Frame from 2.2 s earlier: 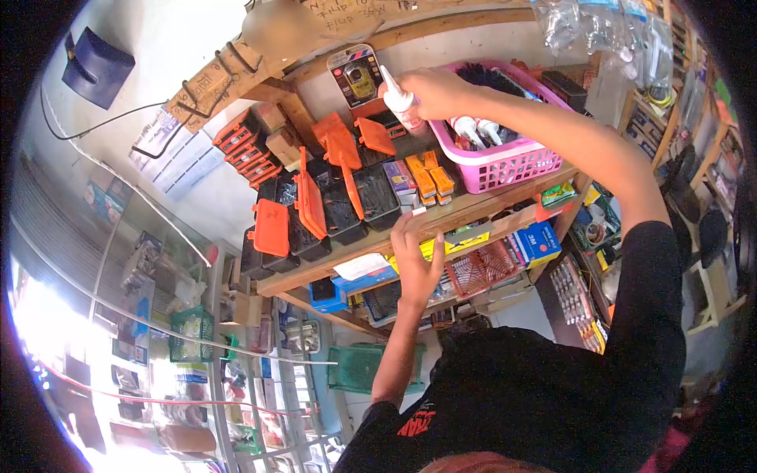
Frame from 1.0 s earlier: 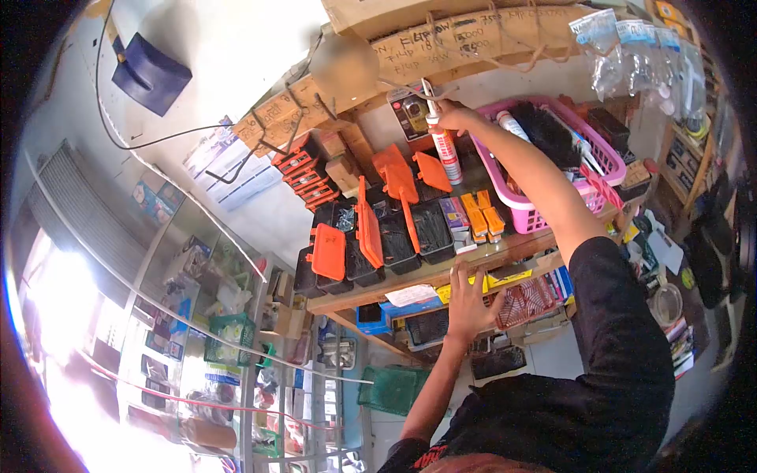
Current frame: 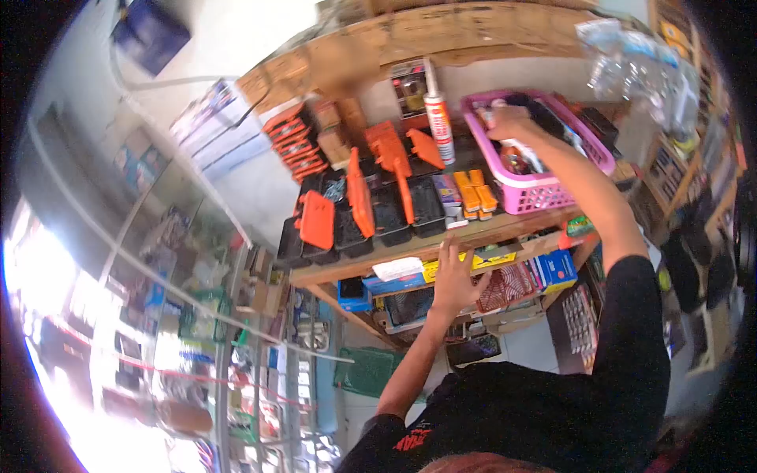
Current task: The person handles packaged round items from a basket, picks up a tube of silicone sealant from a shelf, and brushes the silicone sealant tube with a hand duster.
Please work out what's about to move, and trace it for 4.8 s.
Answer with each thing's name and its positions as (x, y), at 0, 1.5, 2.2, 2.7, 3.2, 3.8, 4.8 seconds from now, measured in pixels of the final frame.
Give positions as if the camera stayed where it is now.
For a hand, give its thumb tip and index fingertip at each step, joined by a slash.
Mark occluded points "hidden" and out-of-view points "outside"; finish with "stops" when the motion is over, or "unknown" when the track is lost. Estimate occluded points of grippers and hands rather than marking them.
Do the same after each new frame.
silicone sealant tube with yellow, red and blue label: (494, 123) (494, 391) (519, 383) (515, 385) (536, 390) (532, 399) (513, 375)
black feather duster with pink handle: (549, 119) (549, 119) (550, 137) (570, 140) (580, 191) (546, 277) (507, 312)
left hand: (489, 272)/(472, 248) (493, 402)/(490, 375) (536, 397)/(522, 368) (541, 398)/(527, 380) (522, 397)/(544, 390) (510, 405)/(534, 386) (497, 367)/(515, 358)
right hand: (492, 133)/(499, 125) (550, 289)/(534, 258) (594, 174)/(584, 156) (598, 234)/(597, 207) (593, 294)/(592, 280) (588, 339)/(583, 347) (563, 311)/(573, 316)

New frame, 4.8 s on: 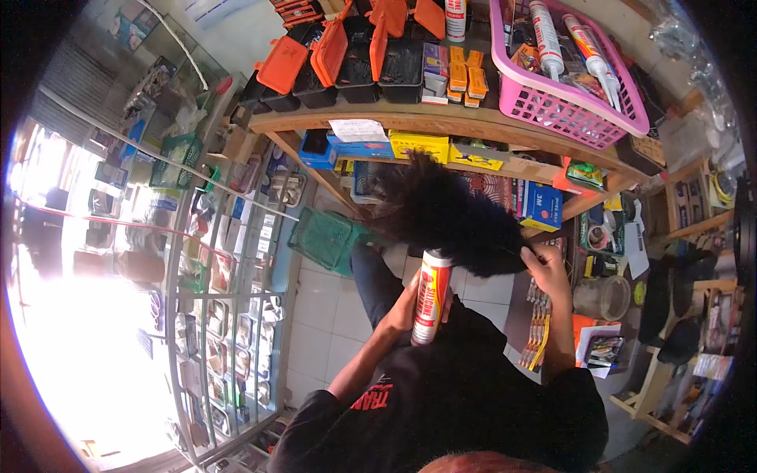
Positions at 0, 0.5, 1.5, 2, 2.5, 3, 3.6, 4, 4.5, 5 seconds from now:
silicone sealant tube with yellow, red and blue label: (431, 297) (417, 299) (418, 314) (419, 303) (427, 304) (433, 306) (417, 303) (423, 308) stops
black feather duster with pink handle: (459, 221) (472, 237) (463, 259) (469, 237) (461, 232) (453, 231) (448, 245) (462, 255) (463, 262) (473, 234)
left hand: (417, 279)/(444, 278) (398, 275)/(432, 286) (406, 286)/(439, 299) (402, 280)/(431, 287) (404, 282)/(443, 286) (424, 281)/(446, 285) (392, 264)/(432, 281) (401, 268)/(434, 274) (411, 270)/(440, 277) (408, 272)/(438, 280)
right hand: (521, 253)/(531, 266) (534, 268)/(550, 281) (538, 272)/(555, 283) (536, 271)/(552, 282) (531, 266)/(548, 278) (522, 271)/(535, 277) (515, 292)/(515, 285) (533, 282)/(534, 280) (536, 285)/(533, 280) (532, 283)/(528, 280)

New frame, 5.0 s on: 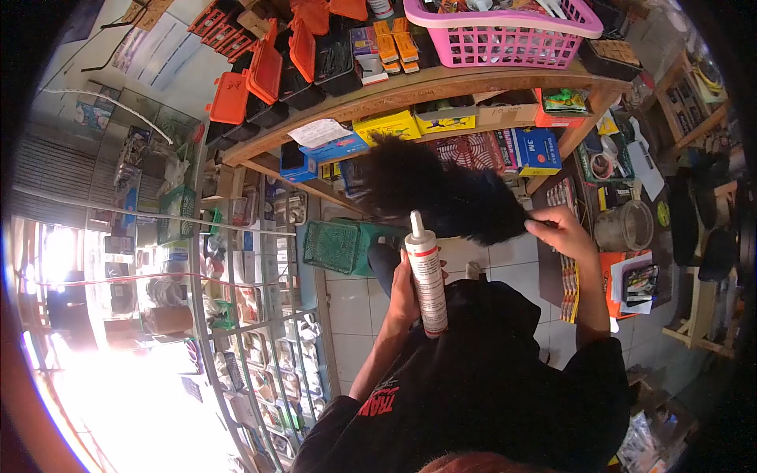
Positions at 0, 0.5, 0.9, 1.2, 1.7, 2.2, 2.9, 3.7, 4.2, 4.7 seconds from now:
black feather duster with pink handle: (450, 196) (443, 231) (442, 200) (441, 201) (443, 206) (446, 217) (433, 220) (420, 197) (422, 197) (419, 212)
left hand: (397, 253)/(432, 254) (396, 256)/(434, 259) (403, 258)/(428, 250) (399, 260)/(428, 255) (414, 263)/(432, 254) (406, 263)/(427, 258) (422, 268)/(434, 256) (414, 256)/(434, 250) (424, 264)/(433, 249) (425, 262)/(430, 255)
right hand: (530, 230)/(526, 229) (530, 232)/(531, 234) (527, 232)/(524, 227) (527, 232)/(523, 226) (530, 232)/(527, 226) (529, 230)/(526, 224) (516, 227)/(515, 226) (507, 216)/(500, 201) (505, 213)/(508, 209) (499, 222)/(503, 218)

